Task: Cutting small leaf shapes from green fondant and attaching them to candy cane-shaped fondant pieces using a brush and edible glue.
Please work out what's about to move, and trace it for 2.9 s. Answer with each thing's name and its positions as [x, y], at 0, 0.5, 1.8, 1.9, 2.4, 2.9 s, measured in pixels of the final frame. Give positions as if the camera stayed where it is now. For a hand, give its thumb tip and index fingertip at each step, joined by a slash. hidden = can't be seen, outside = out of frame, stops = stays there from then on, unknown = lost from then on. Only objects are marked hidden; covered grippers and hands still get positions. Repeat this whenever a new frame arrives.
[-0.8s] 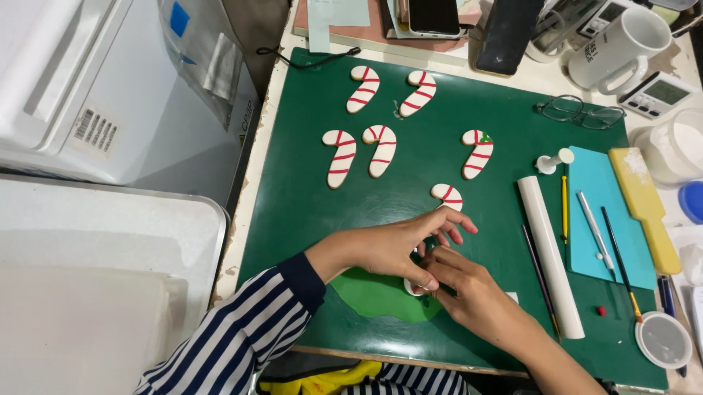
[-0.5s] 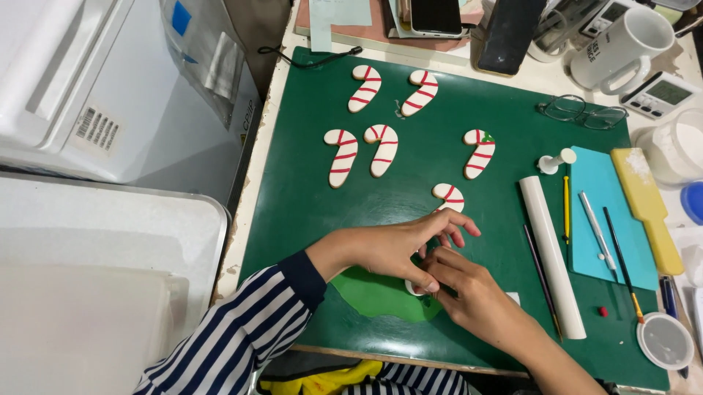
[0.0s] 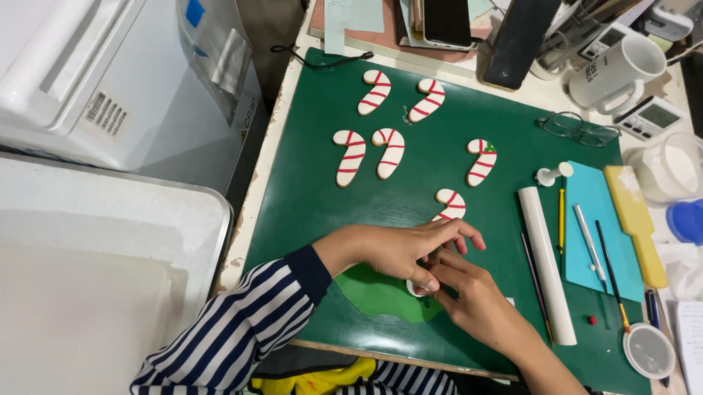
white plunger leaf cutter: [421, 285] [420, 285] [457, 246] [453, 233] [447, 222] [448, 228]
thin purple paintbrush: [537, 285] [537, 285] [537, 285] [538, 281] [540, 267] [574, 233]
left hand: [433, 286]/[478, 250] [453, 275]/[469, 254] [462, 262]/[474, 239] [461, 255]/[467, 228] [454, 240]/[455, 214] [455, 242]/[449, 220]
right hand: [424, 286]/[421, 290] [425, 285]/[413, 275] [464, 246]/[453, 237] [497, 226]/[492, 221] [541, 265]/[548, 273] [577, 238]/[560, 237]

